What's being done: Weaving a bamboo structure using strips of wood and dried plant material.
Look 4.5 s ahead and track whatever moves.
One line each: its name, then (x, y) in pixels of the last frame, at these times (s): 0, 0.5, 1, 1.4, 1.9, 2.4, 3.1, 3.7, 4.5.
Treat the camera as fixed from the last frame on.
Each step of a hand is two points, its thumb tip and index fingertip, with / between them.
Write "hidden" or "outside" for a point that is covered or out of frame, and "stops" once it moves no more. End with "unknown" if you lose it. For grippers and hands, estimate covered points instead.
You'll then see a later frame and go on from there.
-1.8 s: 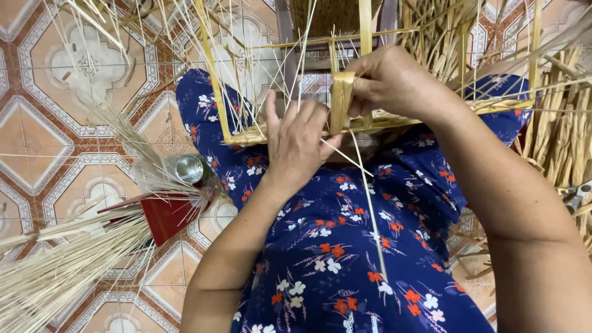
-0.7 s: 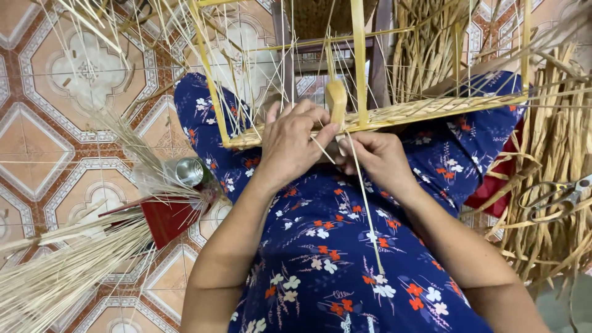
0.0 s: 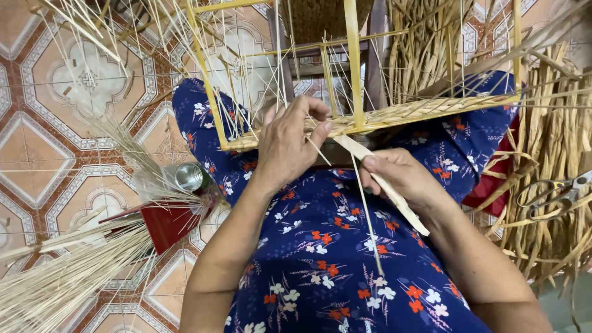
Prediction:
flat dried plant strip: (381, 180) (347, 193) (334, 48) (341, 82) (339, 97) (338, 99) (339, 105) (382, 149) (356, 165)
left hand: (328, 125)/(318, 117) (334, 156)/(334, 132) (338, 104)/(334, 102) (338, 131)/(332, 112) (347, 132)/(335, 126) (340, 135)/(326, 98) (335, 118)/(321, 124) (338, 119)/(324, 127) (337, 119)/(326, 121)
right hand: (364, 158)/(362, 182) (336, 180)/(325, 194) (360, 107)/(341, 90) (350, 60)/(340, 46) (348, 89)/(338, 79) (347, 92)/(335, 85) (360, 139)/(361, 138) (419, 175)/(411, 185) (355, 139)/(337, 148)

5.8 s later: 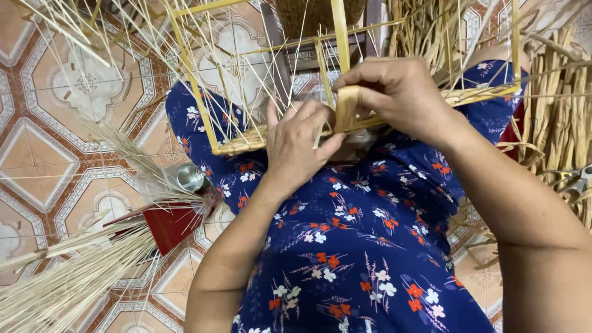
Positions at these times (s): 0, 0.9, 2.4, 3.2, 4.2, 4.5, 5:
yellow basket frame with thin bamboo spokes: (344, 56) (344, 56) (342, 59) (338, 53) (333, 51) stops
flat dried plant strip: (347, 105) (341, 126) (363, 141) (371, 92) (356, 111) (352, 116) (354, 110)
left hand: (343, 138)/(330, 121) (331, 142)/(325, 122) (335, 125)/(334, 125) (353, 119)/(345, 113) (350, 131)/(344, 112) (349, 130)/(339, 112) (347, 121)/(345, 114)
right hand: (349, 87)/(341, 78) (353, 129)/(356, 126) (373, 143)/(371, 163) (385, 91)/(366, 74) (359, 104)/(356, 97) (354, 110)/(353, 101) (373, 114)/(363, 95)

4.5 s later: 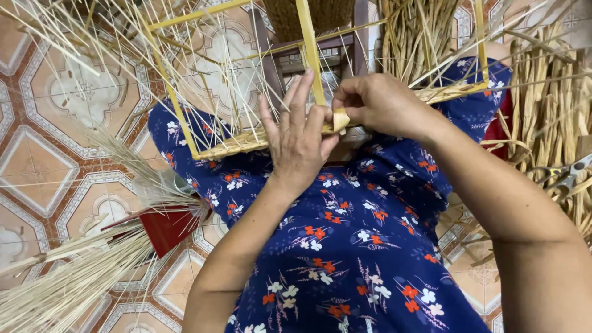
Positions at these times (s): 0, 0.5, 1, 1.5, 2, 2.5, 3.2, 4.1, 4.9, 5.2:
flat dried plant strip: (340, 119) (342, 114) (341, 139) (349, 154) (331, 153) (344, 99) (351, 114) (360, 117) (365, 141) (360, 135)
left hand: (338, 134)/(326, 117) (335, 125)/(332, 118) (334, 119)/(329, 103) (335, 134)/(356, 107) (347, 127)/(348, 120) (345, 124)/(340, 124) (356, 135)/(348, 118) (345, 125)/(341, 125) (355, 126)/(358, 122) (351, 133)/(353, 117)
right hand: (342, 113)/(342, 104) (358, 118)/(348, 100) (344, 154)/(339, 167) (360, 178)/(359, 197) (364, 126)/(366, 112) (361, 115)/(339, 108) (363, 108)/(360, 97) (386, 121)/(384, 107) (375, 156)/(374, 167) (367, 138)/(363, 153)

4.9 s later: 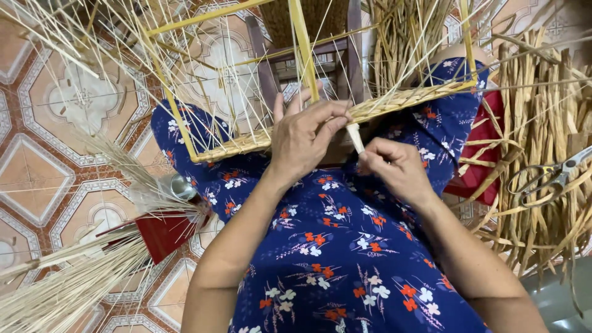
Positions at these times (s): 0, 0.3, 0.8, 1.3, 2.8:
flat dried plant strip: (356, 139) (351, 132) (351, 107) (346, 106) (346, 105)
left hand: (345, 122)/(348, 119) (342, 130)/(344, 114) (326, 121)/(315, 102) (296, 153)/(283, 132) (239, 153)/(233, 143)
right hand: (366, 154)/(365, 164) (357, 134)/(354, 149) (342, 124)/(353, 115) (342, 119)/(351, 114) (344, 117)/(352, 114)

